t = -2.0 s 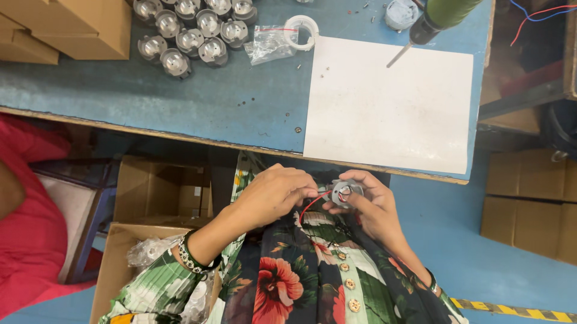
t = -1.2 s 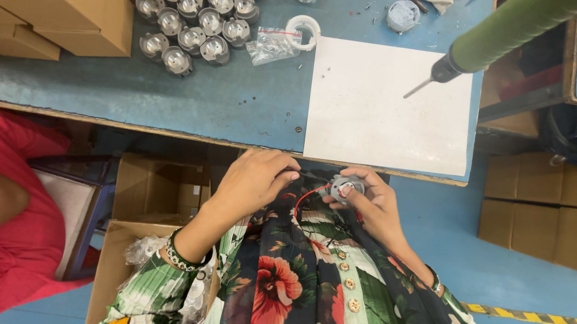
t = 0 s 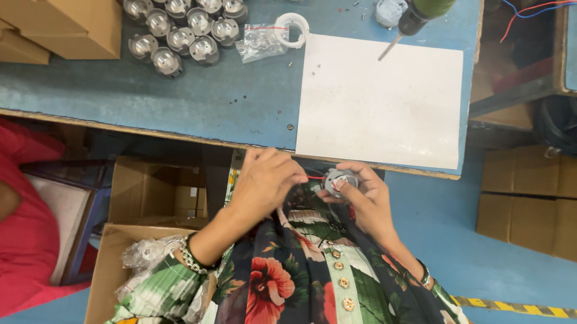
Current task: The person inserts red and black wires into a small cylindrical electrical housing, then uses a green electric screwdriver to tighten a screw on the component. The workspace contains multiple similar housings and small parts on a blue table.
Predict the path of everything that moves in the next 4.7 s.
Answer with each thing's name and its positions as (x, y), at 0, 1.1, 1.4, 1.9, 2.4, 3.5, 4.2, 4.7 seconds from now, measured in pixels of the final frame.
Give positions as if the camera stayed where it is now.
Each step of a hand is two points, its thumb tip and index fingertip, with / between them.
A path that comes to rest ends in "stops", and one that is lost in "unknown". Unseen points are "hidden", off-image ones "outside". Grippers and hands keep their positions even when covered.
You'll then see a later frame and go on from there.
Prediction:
small grey cylindrical housing with red and black wires: (341, 183) (337, 191) (337, 198) (332, 205) (330, 208) (337, 215) (349, 224) (345, 228)
left hand: (303, 178)/(299, 176) (306, 213)/(328, 192) (313, 202)/(318, 201) (315, 208)/(310, 210) (313, 218)/(313, 213) (315, 222)/(320, 222) (320, 225)/(329, 225) (322, 227)/(332, 228)
right hand: (341, 182)/(338, 168) (352, 181)/(329, 169) (349, 183)/(325, 174) (342, 189)/(319, 179) (340, 193)/(316, 184) (343, 197)/(318, 189) (354, 201)/(337, 202) (354, 194)/(332, 197)

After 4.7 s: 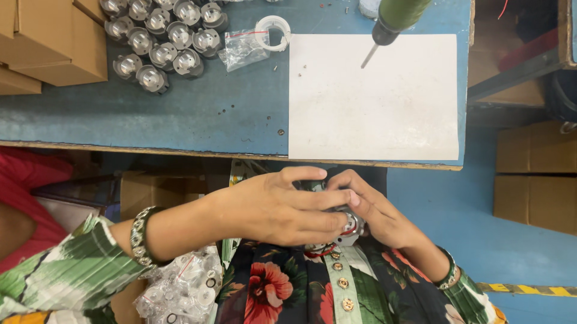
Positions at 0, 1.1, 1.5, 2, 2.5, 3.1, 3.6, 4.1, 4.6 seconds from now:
small grey cylindrical housing with red and black wires: (346, 229) (336, 146) (337, 154) (338, 156) (339, 152) (333, 150) (336, 155) (341, 157) (334, 149)
left hand: (321, 231)/(332, 230) (323, 158)/(332, 150) (321, 164)/(328, 157) (330, 169)/(329, 161) (324, 163)/(330, 158) (319, 166)/(332, 150) (318, 166)/(333, 157) (320, 162)/(331, 162) (317, 168)/(319, 141)
right hand: (353, 193)/(333, 197) (334, 161)/(338, 129) (339, 170)/(335, 136) (340, 171)/(338, 137) (341, 166)/(337, 131) (336, 164)/(335, 132) (337, 170)/(335, 137) (338, 170)/(338, 137) (326, 164)/(343, 145)

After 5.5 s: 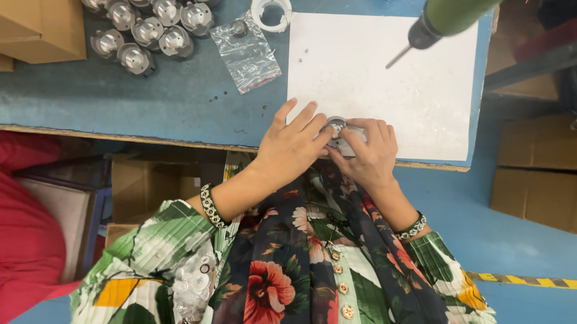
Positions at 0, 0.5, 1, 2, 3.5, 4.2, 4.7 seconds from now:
small grey cylindrical housing with red and black wires: (335, 131) (336, 130) (337, 131) (334, 132) (326, 145) (325, 142) (325, 135)
left hand: (323, 149)/(328, 128) (321, 135)/(327, 126) (321, 133)/(327, 128) (325, 144)/(330, 139) (310, 161)/(321, 145) (304, 149)/(315, 142) (307, 146)/(318, 137)
right hand: (328, 145)/(343, 132) (332, 146)/(340, 130) (334, 145)/(341, 130) (333, 145)/(349, 129) (324, 163)/(335, 140) (323, 158)/(332, 143) (325, 150)/(332, 137)

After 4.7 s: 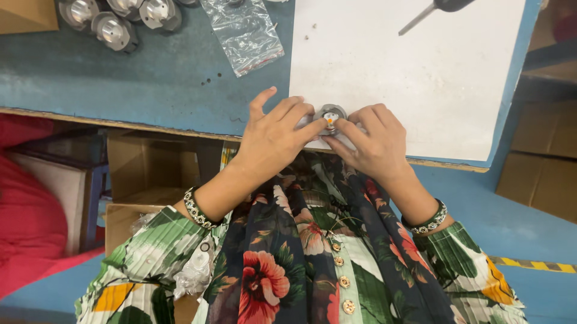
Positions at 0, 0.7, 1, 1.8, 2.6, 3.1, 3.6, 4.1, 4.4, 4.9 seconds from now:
small grey cylindrical housing with red and black wires: (331, 120) (333, 118) (336, 120) (337, 121) (336, 123) (341, 124) (343, 126) (340, 122) stops
left hand: (311, 131)/(323, 121) (318, 135)/(327, 126) (323, 135)/(331, 124) (322, 135)/(332, 129) (322, 139)/(333, 124) (324, 133)/(335, 125) (326, 135)/(331, 137) (329, 138)/(340, 126) stops
right hand: (329, 134)/(338, 122) (330, 135)/(351, 107) (337, 139)/(336, 102) (337, 139)/(338, 105) (335, 142)/(347, 124) (340, 140)/(346, 124) (344, 143)/(347, 129) (341, 136)/(355, 119) (339, 139)/(354, 120) (338, 136)/(349, 121)

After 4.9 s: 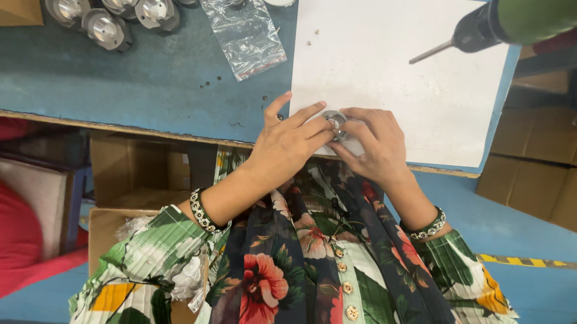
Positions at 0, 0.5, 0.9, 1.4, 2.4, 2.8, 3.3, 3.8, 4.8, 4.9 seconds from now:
left hand: (321, 140)/(333, 132) (317, 130)/(334, 130) (307, 127)/(327, 129) (309, 136)/(317, 122) (311, 140)/(316, 128) (311, 140)/(316, 128) (321, 156)/(326, 132) (319, 147)/(330, 138) (328, 127)/(328, 114) (329, 126)/(325, 112)
right hand: (333, 139)/(345, 125) (331, 135)/(351, 115) (330, 133)/(349, 114) (330, 133)/(350, 112) (336, 138)/(353, 123) (336, 138)/(350, 124) (333, 139)/(350, 121) (333, 143)/(348, 126) (333, 140)/(338, 130) (334, 142)/(339, 131)

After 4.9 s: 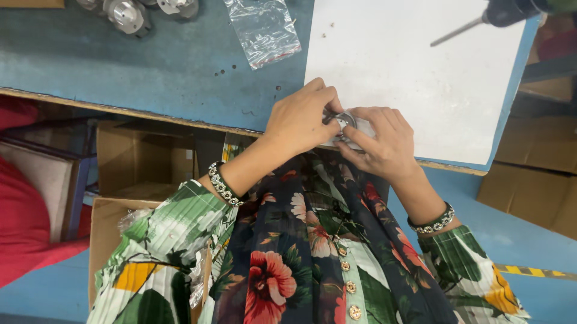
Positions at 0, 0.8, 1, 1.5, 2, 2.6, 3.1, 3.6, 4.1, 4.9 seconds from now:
green electric screwdriver: (523, 7) (523, 7) (523, 7) (523, 7) (523, 7) (523, 7) outside outside outside outside
tiny metal screw: (324, 35) (324, 35) (324, 35) (324, 35) (324, 35) (324, 35) (341, 73) (356, 106) (355, 108) hidden
left hand: (336, 123)/(332, 110) (340, 128)/(335, 112) (328, 157)/(333, 121) (323, 145)/(332, 135) (325, 152)/(336, 133) (319, 49)/(317, 42) (333, 19)/(330, 13) (346, 100)/(352, 94) (350, 103)/(358, 95) (341, 111)/(344, 84)
right hand: (341, 140)/(346, 128) (341, 143)/(350, 132) (338, 142)/(359, 122) (336, 143)/(353, 123) (332, 139)/(352, 116) (512, 84)/(546, 11) outside outside outside outside

